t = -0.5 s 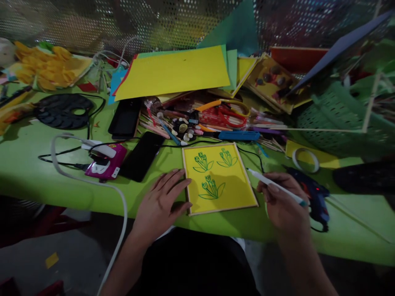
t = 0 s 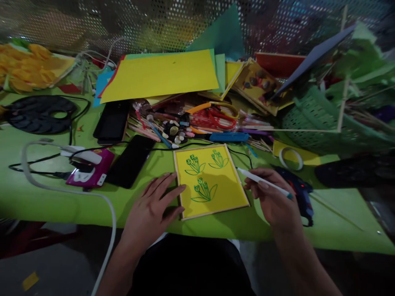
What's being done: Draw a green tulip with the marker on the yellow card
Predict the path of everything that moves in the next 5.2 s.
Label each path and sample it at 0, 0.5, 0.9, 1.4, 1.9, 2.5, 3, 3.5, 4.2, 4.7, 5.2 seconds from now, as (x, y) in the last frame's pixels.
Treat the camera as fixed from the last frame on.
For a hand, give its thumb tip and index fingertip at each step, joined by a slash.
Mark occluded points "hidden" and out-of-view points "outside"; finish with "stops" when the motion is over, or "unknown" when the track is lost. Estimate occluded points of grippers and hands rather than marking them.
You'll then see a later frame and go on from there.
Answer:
white marker with green end: (264, 183) (249, 174) (244, 176) (244, 177) (246, 178) (244, 179) (244, 178) (243, 179) (244, 180) stops
right hand: (258, 181)/(254, 173) (237, 173)/(238, 171) (230, 176)/(234, 176) (232, 176)/(235, 176) (233, 178)/(236, 176) (232, 178)/(235, 178) stops

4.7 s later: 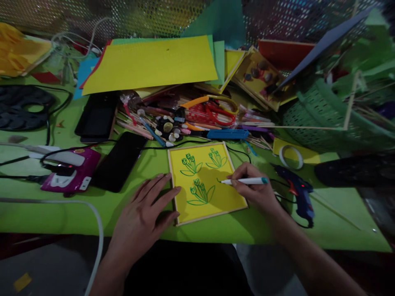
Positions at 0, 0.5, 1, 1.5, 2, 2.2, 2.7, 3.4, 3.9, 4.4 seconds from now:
white marker with green end: (244, 181) (245, 180) (246, 178) (249, 174) (246, 174) (246, 174) (245, 176) (247, 176) (247, 173) (252, 176)
right hand: (229, 181)/(235, 182) (231, 179)/(235, 181) (232, 177)/(237, 179) (237, 172)/(241, 174) (233, 172)/(237, 174) (233, 173)/(237, 174) (232, 174)/(237, 176) (234, 175)/(239, 177) (235, 171)/(239, 174) (239, 173)/(244, 176)

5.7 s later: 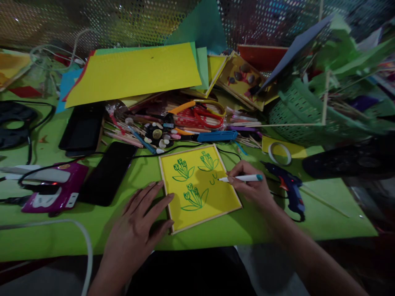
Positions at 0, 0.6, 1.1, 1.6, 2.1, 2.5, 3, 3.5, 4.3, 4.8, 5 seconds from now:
white marker with green end: (241, 178) (243, 179) (244, 177) (243, 176) (249, 168) (243, 175) (237, 180) (236, 180) (235, 184) (236, 181) (234, 181)
right hand: (228, 178)/(233, 180) (230, 180)/(235, 181) (232, 177)/(236, 180) (230, 173)/(235, 178) (238, 166)/(239, 163) (230, 176)/(231, 174) (226, 179)/(231, 180) (225, 179)/(229, 180) (226, 184)/(229, 187) (226, 180)/(230, 181) (223, 181)/(229, 182)

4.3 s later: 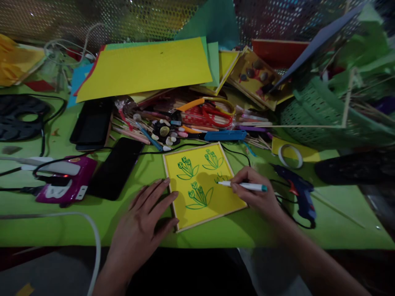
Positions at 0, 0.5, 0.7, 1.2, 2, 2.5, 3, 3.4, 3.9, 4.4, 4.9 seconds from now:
white marker with green end: (243, 186) (244, 182) (242, 182) (241, 184) (248, 177) (244, 180) (248, 175) (246, 175) (245, 177) (245, 179) (243, 176)
right hand: (232, 184)/(236, 188) (233, 180)/(237, 182) (230, 181)/(236, 183) (229, 183)/(234, 185) (236, 174)/(242, 177) (231, 179)/(237, 181) (237, 172)/(241, 175) (235, 173)/(240, 175) (234, 175)/(240, 178) (234, 177)/(239, 180) (232, 175)/(237, 176)

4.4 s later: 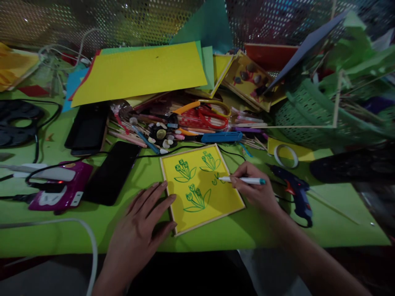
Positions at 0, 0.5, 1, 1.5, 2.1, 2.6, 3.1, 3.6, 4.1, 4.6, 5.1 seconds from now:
white marker with green end: (242, 180) (240, 177) (239, 178) (241, 179) (249, 178) (248, 178) (248, 180) (248, 181) (246, 180) (248, 181) (250, 174)
right hand: (231, 179)/(236, 181) (229, 176)/(234, 177) (227, 177)/(234, 178) (229, 178)/(236, 180) (239, 175)/(244, 179) (236, 176)/(242, 180) (237, 178)/(242, 182) (237, 179)/(242, 182) (235, 177)/(240, 181) (235, 178)/(240, 182) (241, 170)/(240, 167)

